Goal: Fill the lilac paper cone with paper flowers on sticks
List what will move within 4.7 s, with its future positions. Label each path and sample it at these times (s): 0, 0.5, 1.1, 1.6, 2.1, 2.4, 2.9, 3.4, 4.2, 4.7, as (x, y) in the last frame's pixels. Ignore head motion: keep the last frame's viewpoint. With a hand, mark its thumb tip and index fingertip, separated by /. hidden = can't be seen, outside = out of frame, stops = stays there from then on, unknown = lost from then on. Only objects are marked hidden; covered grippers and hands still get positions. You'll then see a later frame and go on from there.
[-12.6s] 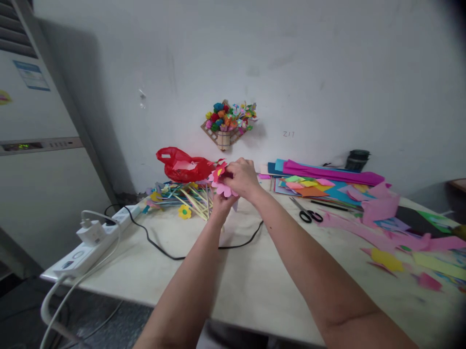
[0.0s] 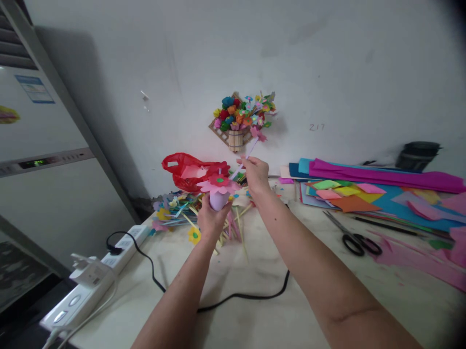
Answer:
lilac paper cone with pink petal rim: (218, 198) (216, 197) (215, 201) (213, 210) (213, 211) (213, 211) (211, 210) (210, 203) (210, 205) (209, 212)
pink paper flower on lilac stick: (258, 135) (239, 149) (238, 152) (237, 158) (235, 162) (230, 162) (224, 162) (236, 163) (238, 159) (228, 169)
left hand: (230, 202)/(214, 196) (226, 202)/(212, 199) (229, 206)/(217, 201) (224, 213)/(219, 211) (221, 214)/(218, 213) (221, 214)/(219, 213) (221, 212)/(218, 210) (224, 208)/(209, 195) (223, 213)/(210, 201) (215, 215)/(213, 203)
right hand: (242, 157)/(237, 159) (225, 172)/(225, 179) (225, 174)/(230, 183) (224, 174)/(229, 179) (223, 176)/(226, 182) (219, 180)/(226, 186) (219, 182)/(221, 181) (224, 178)/(226, 182) (225, 174)/(229, 182) (217, 186)/(221, 188)

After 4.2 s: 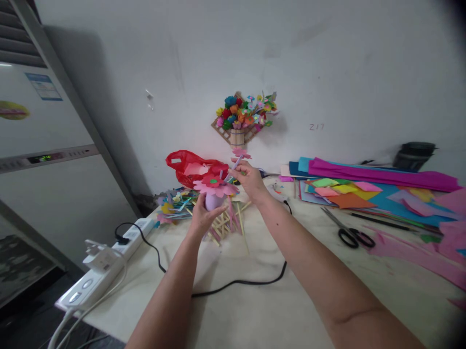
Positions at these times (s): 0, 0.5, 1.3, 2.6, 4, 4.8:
lilac paper cone with pink petal rim: (213, 199) (213, 205) (211, 208) (211, 209) (216, 228) (203, 208)
pink paper flower on lilac stick: (241, 155) (231, 164) (235, 167) (237, 186) (223, 202) (207, 157)
left hand: (226, 206)/(213, 195) (219, 207)/(216, 197) (214, 206)/(214, 202) (209, 200)/(215, 202) (211, 205)/(225, 212) (198, 202)/(205, 196)
right hand: (229, 169)/(232, 176) (221, 179)/(224, 182) (220, 183)/(222, 184) (226, 191)/(223, 176) (228, 200)/(222, 196) (238, 192)/(230, 180)

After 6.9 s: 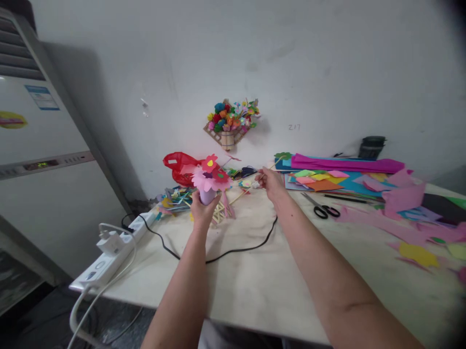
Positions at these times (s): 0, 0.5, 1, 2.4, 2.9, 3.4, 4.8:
lilac paper cone with pink petal rim: (206, 192) (209, 193) (211, 193) (216, 193) (217, 192) (217, 192) (209, 190)
red paper flower with yellow center: (210, 163) (214, 165) (218, 165) (229, 170) (229, 170) (231, 170) (220, 164)
green paper flower on yellow stick: (282, 157) (294, 156) (297, 143) (251, 169) (251, 165) (251, 163) (244, 162)
right hand: (262, 168)/(259, 171) (277, 159)/(273, 164) (264, 144)/(256, 159) (228, 176)/(231, 183) (236, 171)/(239, 179) (235, 171)/(239, 181) (224, 181)/(226, 183)

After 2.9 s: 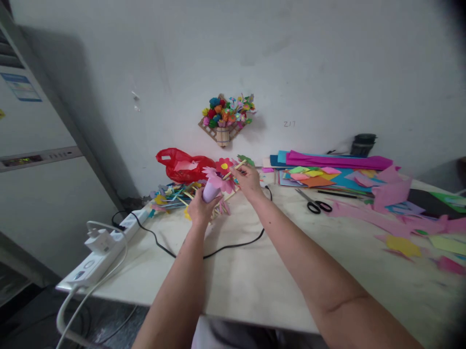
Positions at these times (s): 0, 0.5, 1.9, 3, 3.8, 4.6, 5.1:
lilac paper cone with pink petal rim: (211, 188) (211, 188) (204, 186) (196, 185) (188, 182) stops
red paper flower with yellow center: (224, 166) (226, 166) (215, 160) (207, 160) (196, 191) (198, 190) (200, 190)
pink paper flower on lilac stick: hidden hidden (226, 153) (211, 145) (204, 150) stops
green paper flower on yellow stick: (245, 161) (245, 159) (239, 157) (236, 158) (226, 177) (218, 193) (217, 175)
left hand: (220, 195)/(206, 190) (220, 195)/(206, 189) (214, 193)/(196, 184) (204, 192)/(188, 183) (201, 190)/(192, 190) unknown
right hand: (230, 167)/(233, 175) (229, 167)/(234, 177) (218, 177)/(220, 179) (214, 177)/(218, 177) (209, 183)/(210, 184) (209, 195)/(212, 199) (230, 182)/(230, 169)

